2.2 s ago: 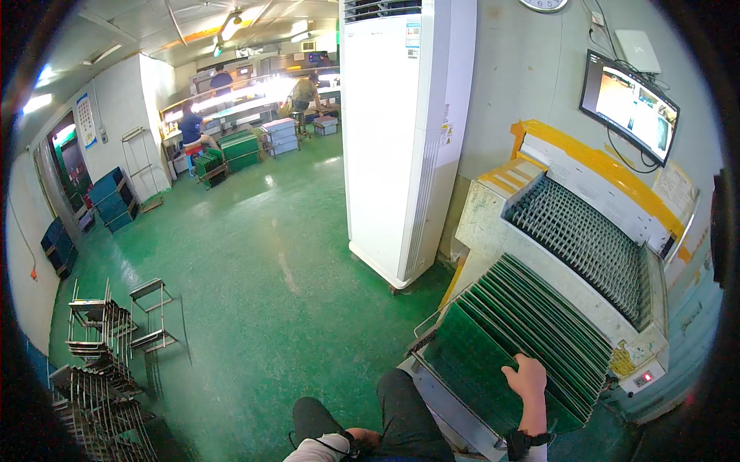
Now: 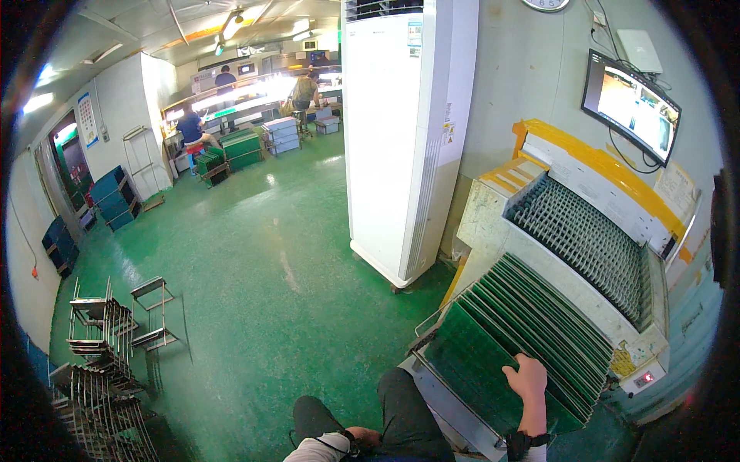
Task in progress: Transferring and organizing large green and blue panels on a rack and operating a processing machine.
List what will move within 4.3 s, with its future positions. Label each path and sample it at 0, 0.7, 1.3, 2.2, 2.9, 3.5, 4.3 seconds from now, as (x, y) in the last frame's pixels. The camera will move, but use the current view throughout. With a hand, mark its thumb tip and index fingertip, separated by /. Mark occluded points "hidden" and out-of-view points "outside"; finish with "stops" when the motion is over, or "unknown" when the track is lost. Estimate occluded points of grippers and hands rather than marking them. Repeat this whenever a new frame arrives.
green circuit board panel: (482, 372) (485, 372) (477, 370) (483, 377) (552, 333) (604, 236) (593, 242)
left hand: (377, 444)/(382, 442) (377, 444)/(382, 443) (372, 445)/(377, 444) (384, 448)/(385, 447) (392, 437)/(393, 432) (376, 442)/(382, 440) (363, 437)/(367, 432)
right hand: (506, 371)/(518, 362) (507, 370)/(519, 364) (501, 369)/(513, 359) (508, 369)/(519, 361) (619, 312)/(617, 299) (645, 303)/(643, 301) (599, 263)/(590, 267)

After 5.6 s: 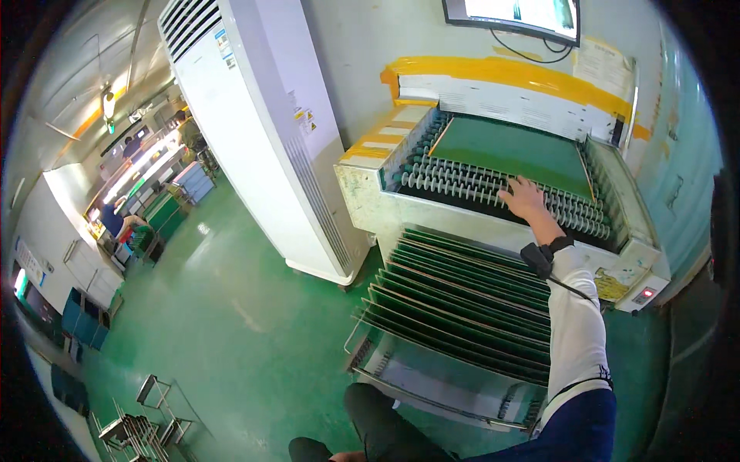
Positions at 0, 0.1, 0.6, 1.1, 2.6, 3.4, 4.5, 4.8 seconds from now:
green circuit board panel: (451, 360) (451, 360) (451, 360) (451, 360) (440, 360) (438, 357) (495, 193) (512, 207)
left hand: (362, 446)/(367, 443) (362, 448)/(367, 445) (367, 459)/(372, 458) (372, 459)/(378, 454) (380, 455)/(386, 449) (384, 447)/(386, 443) (368, 455)/(374, 449) (374, 455)/(377, 451)
right hand: (501, 194)/(511, 180) (500, 198)/(511, 184) (480, 276)/(482, 256) (448, 393)/(447, 367) (458, 353)/(467, 342) (463, 341)/(475, 328) (571, 242)/(568, 241) (551, 244)/(549, 247)

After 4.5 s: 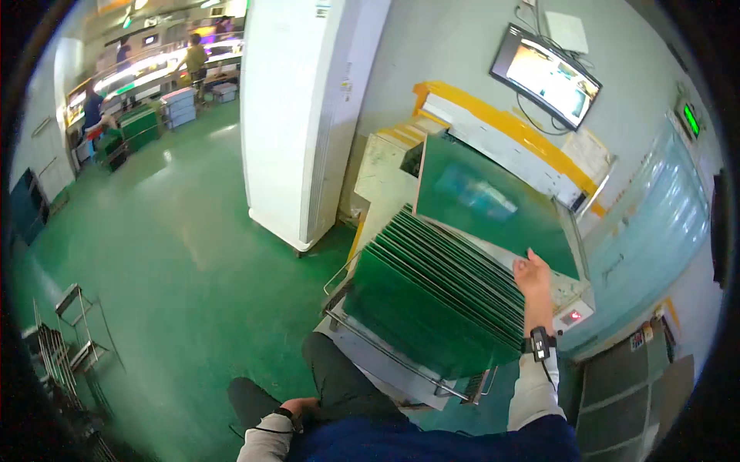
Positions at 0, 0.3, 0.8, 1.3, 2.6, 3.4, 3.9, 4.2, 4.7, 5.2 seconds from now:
green circuit board panel: (491, 202) (496, 218) (495, 212) (493, 204) (482, 194) stops
left hand: (314, 412)/(319, 407) (315, 415)/(317, 412) (315, 420)/(317, 414) (316, 417)/(322, 416) (309, 421)/(309, 419) (324, 416)/(325, 414) (323, 419)/(325, 415) (325, 413)/(327, 412) (326, 413)/(328, 405) (328, 414)/(334, 409)
right hand: (534, 250)/(531, 250) (515, 254)/(512, 257) (506, 246)/(498, 250) (501, 237)/(490, 241) (487, 237)/(475, 243) (435, 312)/(439, 303) (439, 316)/(446, 308) stops

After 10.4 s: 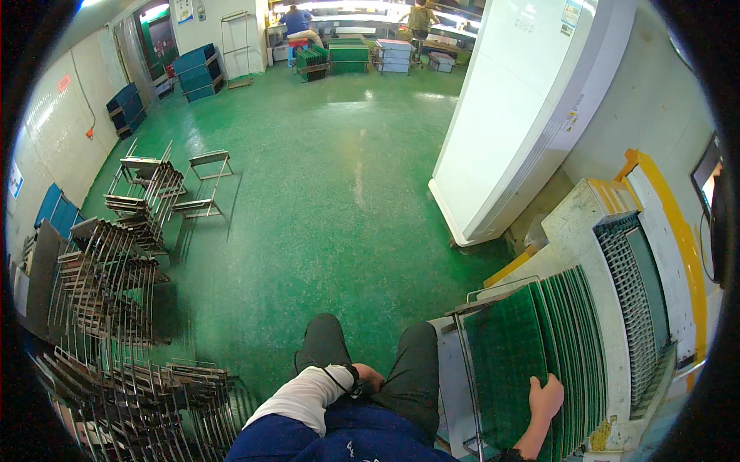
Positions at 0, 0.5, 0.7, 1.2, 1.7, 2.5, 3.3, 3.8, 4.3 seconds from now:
green circuit board panel: (506, 372) (508, 372) (509, 372) (520, 368) (589, 345) (627, 337) (639, 319) (640, 310) (641, 312)
left hand: (371, 391)/(380, 391) (373, 393)/(377, 393) (372, 392)/(376, 392) (384, 390)/(392, 385) (377, 383)/(387, 379) (369, 391)/(373, 386) (359, 381)/(362, 380) stops
right hand: (536, 381)/(547, 381) (537, 381)/(548, 380) (539, 380)/(550, 379) (558, 376)/(568, 369) (642, 373)/(648, 357) (621, 380)/(617, 380) (629, 349)/(624, 350) (624, 340)/(632, 337) (625, 340)/(633, 337)

